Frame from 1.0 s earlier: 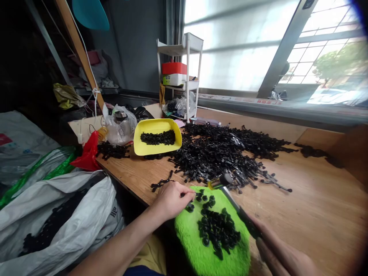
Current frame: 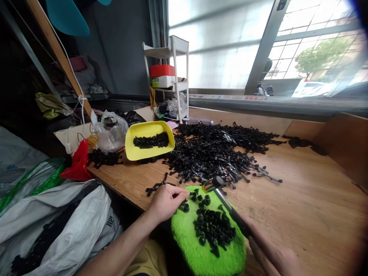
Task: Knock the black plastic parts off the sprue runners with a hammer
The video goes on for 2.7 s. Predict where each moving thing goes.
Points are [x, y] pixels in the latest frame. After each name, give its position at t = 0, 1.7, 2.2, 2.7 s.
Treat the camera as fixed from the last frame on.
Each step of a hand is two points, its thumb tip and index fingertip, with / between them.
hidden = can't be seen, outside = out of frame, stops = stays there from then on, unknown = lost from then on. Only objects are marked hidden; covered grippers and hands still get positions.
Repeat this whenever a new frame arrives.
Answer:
small hammer with yellow tip and black grip: [231, 211] [230, 211] [251, 219] [273, 227]
black plastic sprue runner: [187, 201] [187, 203] [190, 182] [185, 197]
left hand: [188, 193]/[189, 193] [185, 195]/[184, 204] [197, 188]/[191, 182] [192, 209]/[183, 202]

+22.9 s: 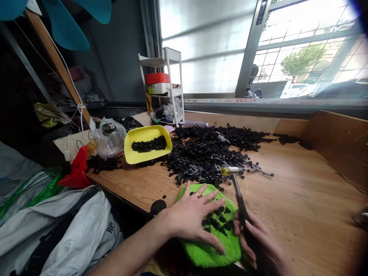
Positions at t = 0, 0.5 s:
heap of small black plastic parts: [215, 219] [207, 214]
left hand: [223, 248]/[227, 198] [190, 191]/[188, 191]

